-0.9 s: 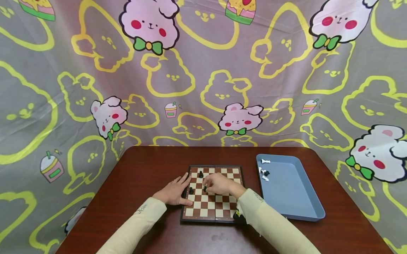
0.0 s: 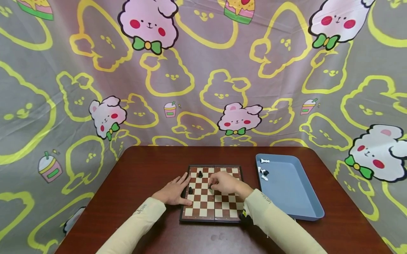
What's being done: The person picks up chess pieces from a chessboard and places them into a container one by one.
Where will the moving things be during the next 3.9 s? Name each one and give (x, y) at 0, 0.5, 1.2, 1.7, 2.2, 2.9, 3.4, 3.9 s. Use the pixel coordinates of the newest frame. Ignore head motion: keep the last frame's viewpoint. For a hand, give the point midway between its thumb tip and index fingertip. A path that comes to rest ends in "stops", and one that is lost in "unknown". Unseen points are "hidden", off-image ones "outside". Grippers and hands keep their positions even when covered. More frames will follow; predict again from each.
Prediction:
black chess pawn: (212, 187) (226, 181) (247, 175) (262, 173) (273, 176) (269, 175) stops
right hand: (210, 187) (225, 181) (248, 174) (263, 173) (272, 175) (279, 177) (261, 176) (230, 180)

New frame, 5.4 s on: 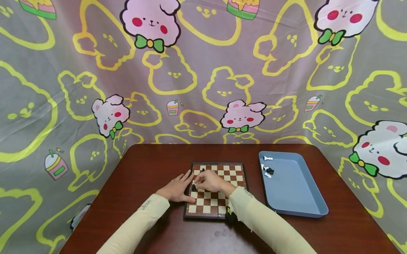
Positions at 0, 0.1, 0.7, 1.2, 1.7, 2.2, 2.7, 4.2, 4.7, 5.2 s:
black chess pawn: (194, 188) (194, 188) (194, 187) (195, 188) (206, 182) (224, 174) (245, 162) (279, 163) (296, 164) (296, 164)
right hand: (194, 187) (194, 187) (194, 187) (194, 188) (205, 181) (223, 172) (244, 161) (278, 161) (259, 159) (238, 160)

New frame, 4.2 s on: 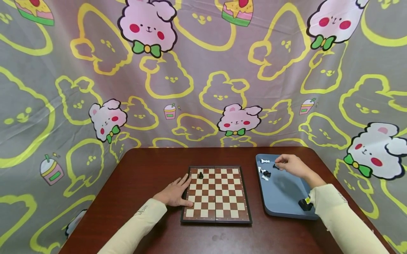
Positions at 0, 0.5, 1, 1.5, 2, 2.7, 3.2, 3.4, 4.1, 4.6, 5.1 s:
black chess pawn: (275, 166) (293, 167) (293, 167) (293, 167) (293, 167) (293, 167) (293, 167) (293, 167) (293, 167) (293, 167) hidden
black chess piece: (201, 175) (201, 175) (201, 175) (201, 175) (201, 175) (201, 175) (209, 177) (217, 176) (242, 173) (261, 172) (273, 176)
right hand: (275, 164) (256, 162) (235, 163) (216, 169) (202, 172) (199, 175) (207, 176) (215, 176) (241, 172) (261, 169) (272, 174)

